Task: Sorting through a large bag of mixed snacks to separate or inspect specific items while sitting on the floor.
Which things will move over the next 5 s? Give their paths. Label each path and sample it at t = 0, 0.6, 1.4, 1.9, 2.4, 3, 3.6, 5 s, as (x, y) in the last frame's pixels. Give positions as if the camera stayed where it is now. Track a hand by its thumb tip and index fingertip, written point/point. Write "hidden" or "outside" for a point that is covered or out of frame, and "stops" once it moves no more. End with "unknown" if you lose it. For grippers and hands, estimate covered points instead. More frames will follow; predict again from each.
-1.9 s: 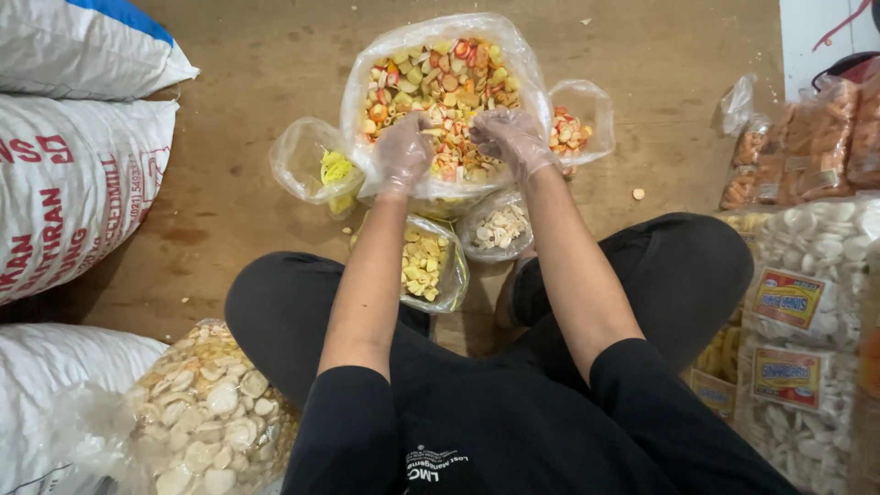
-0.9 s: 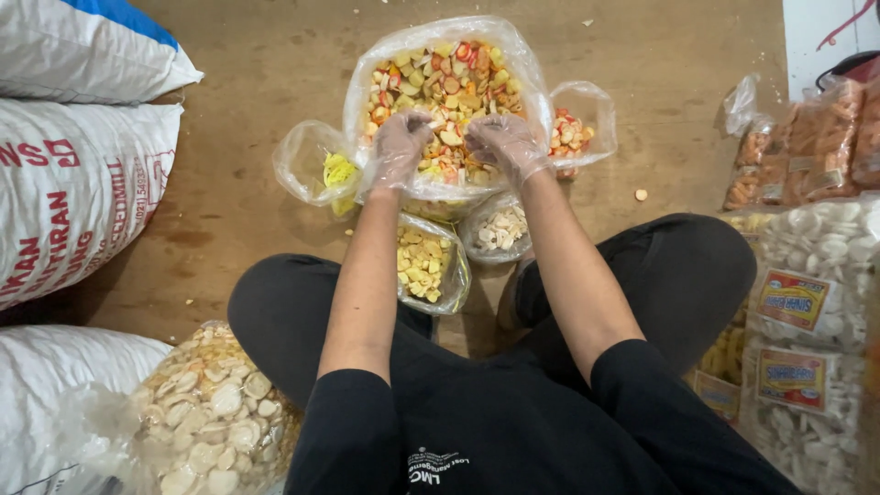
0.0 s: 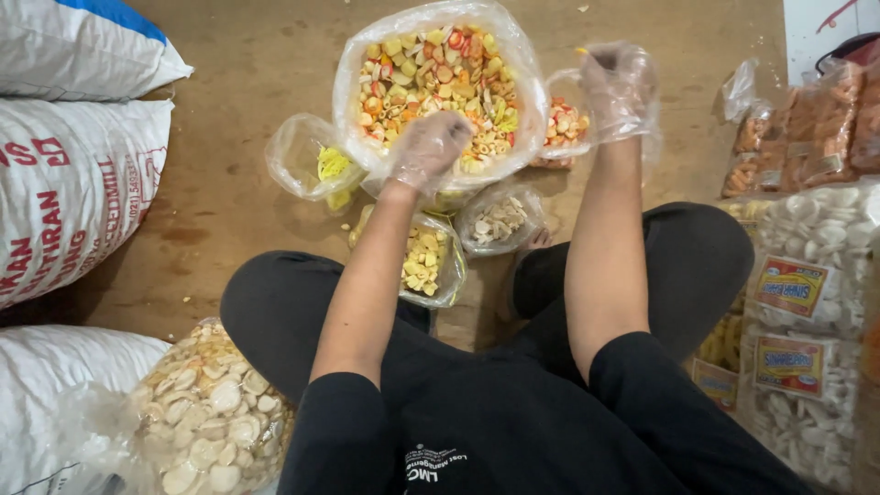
bright yellow snack piece: hidden hidden hidden (469, 108) (328, 91) hidden hidden hidden
left hand: (465, 134)/(467, 139) (441, 126)/(441, 143) (450, 141)/(446, 143) (472, 115)/(463, 106) (280, 92)/(272, 98) (390, 122)/(389, 131) (415, 138)/(415, 141) (418, 111)/(422, 112)
right hand: (585, 61)/(591, 54) (511, 100)/(503, 92) (496, 126)/(499, 116) (483, 104)/(481, 92) (488, 105)/(485, 95) (449, 139)/(446, 125) (442, 151)/(441, 141) (442, 218)/(436, 211)

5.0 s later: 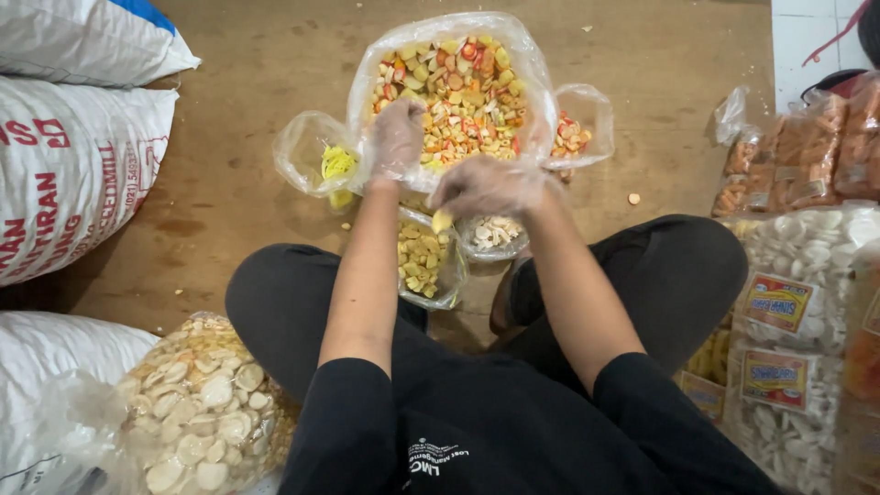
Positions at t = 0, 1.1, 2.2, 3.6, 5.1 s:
left hand: (422, 114)/(427, 116) (455, 116)/(461, 109) (432, 132)/(432, 127) (468, 121)/(462, 116) (478, 109)/(472, 95)
right hand: (447, 219)/(440, 212) (501, 115)/(503, 120) (493, 134)/(494, 110) (481, 125)/(475, 96) (480, 94)/(480, 81)

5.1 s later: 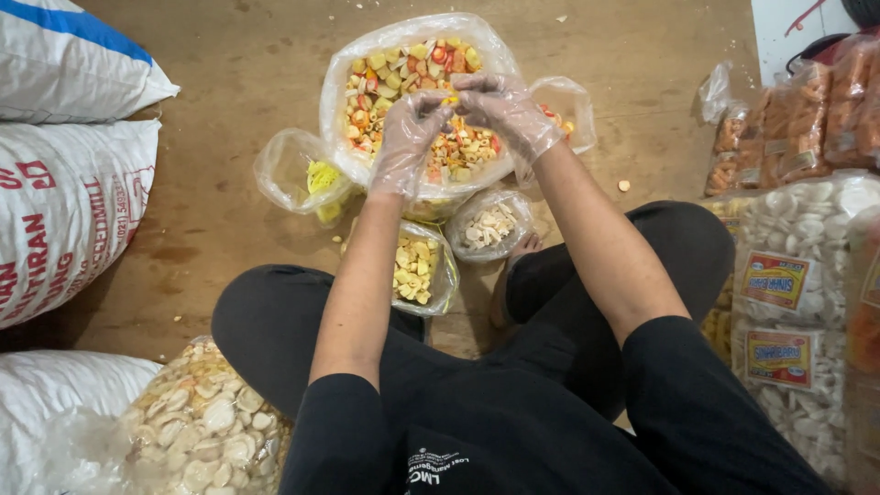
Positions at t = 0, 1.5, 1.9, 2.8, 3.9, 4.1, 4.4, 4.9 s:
small orange snack piece: (450, 100) (542, 67) hidden hidden hidden hidden hidden hidden
left hand: (457, 113)/(450, 100) (418, 115)/(419, 102) (413, 126)/(404, 112) (407, 131)/(409, 131) (411, 132)/(410, 129) (414, 141)/(417, 141) (422, 146)/(425, 138) (421, 141)/(418, 155)
right hand: (458, 98)/(457, 86) (545, 80)/(540, 64) (556, 56)/(552, 48) (461, 153)/(472, 142) (458, 142)/(459, 104) (458, 149)/(459, 111) (451, 140)/(452, 112) (450, 113)/(448, 70)

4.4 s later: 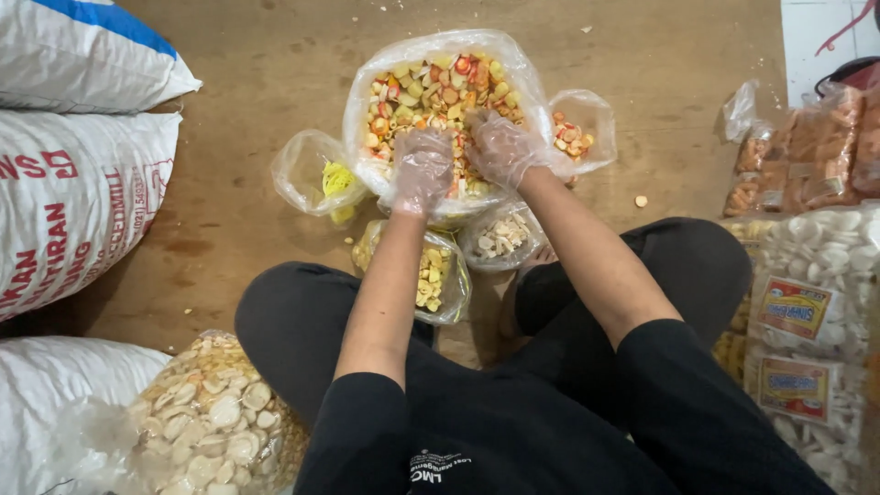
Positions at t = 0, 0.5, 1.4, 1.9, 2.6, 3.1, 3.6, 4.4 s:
left hand: (438, 153)/(442, 146) (438, 150)/(435, 163) (422, 144)/(427, 145) (432, 119)/(426, 96) (410, 212)/(434, 217) (382, 148)/(390, 147) (396, 150)/(401, 152) (409, 149)/(413, 156)
right hand: (468, 150)/(471, 123) (470, 124)/(470, 81) (471, 107)/(470, 71) (479, 85)/(479, 83) (473, 98)/(484, 121) (418, 269)/(432, 266) (466, 156)/(470, 153) (478, 150)/(459, 125)

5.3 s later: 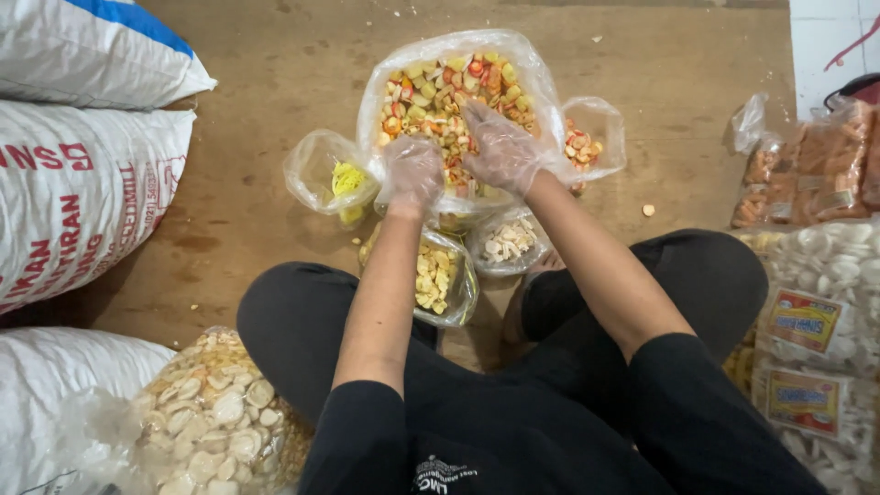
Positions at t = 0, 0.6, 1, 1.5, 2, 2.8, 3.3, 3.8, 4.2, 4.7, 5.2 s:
small orange and white cracker: hidden hidden hidden hidden hidden hidden (443, 146) (443, 147) (441, 136) (427, 112) (437, 113)
left hand: (425, 161)/(427, 168) (397, 119)/(399, 105) (405, 127)/(409, 123) (411, 144)/(403, 145) (416, 152)/(416, 157) (445, 153)/(459, 139) (439, 144)/(446, 136) (438, 144)/(445, 136) (434, 134)/(440, 125) (419, 115)/(425, 102) (433, 119)/(438, 102)
right hand: (466, 161)/(464, 113) (485, 164)/(463, 133) (435, 270)/(429, 270) (450, 210)/(439, 204) (460, 181)/(430, 141) (443, 166)/(434, 159) (455, 165)/(461, 172) (450, 161)/(458, 171) (448, 151)/(446, 149) (494, 109)/(481, 80) (493, 110)/(487, 87)

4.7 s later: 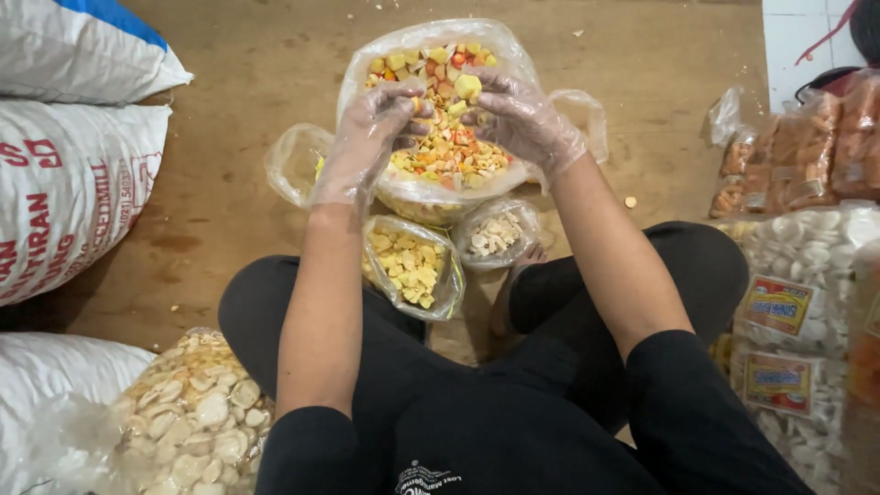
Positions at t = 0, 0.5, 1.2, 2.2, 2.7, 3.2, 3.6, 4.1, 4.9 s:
pale yellow cracker: (467, 87) (473, 87) (455, 116) hidden hidden hidden hidden hidden hidden
left hand: (408, 107)/(414, 93) (422, 110)/(428, 94) (389, 183)/(393, 195) (381, 136)/(377, 144) (403, 151)/(402, 164) (403, 151)/(404, 155) (401, 149)/(403, 152) (402, 138)/(404, 139) (414, 161)/(414, 160)
right hand: (483, 101)/(471, 72) (483, 102)/(477, 80) (467, 128)/(452, 107) (444, 243)/(406, 224) (471, 145)/(469, 125) (448, 166)/(452, 158) (451, 157)/(451, 153) (460, 141)/(454, 134) (469, 129)/(478, 106)

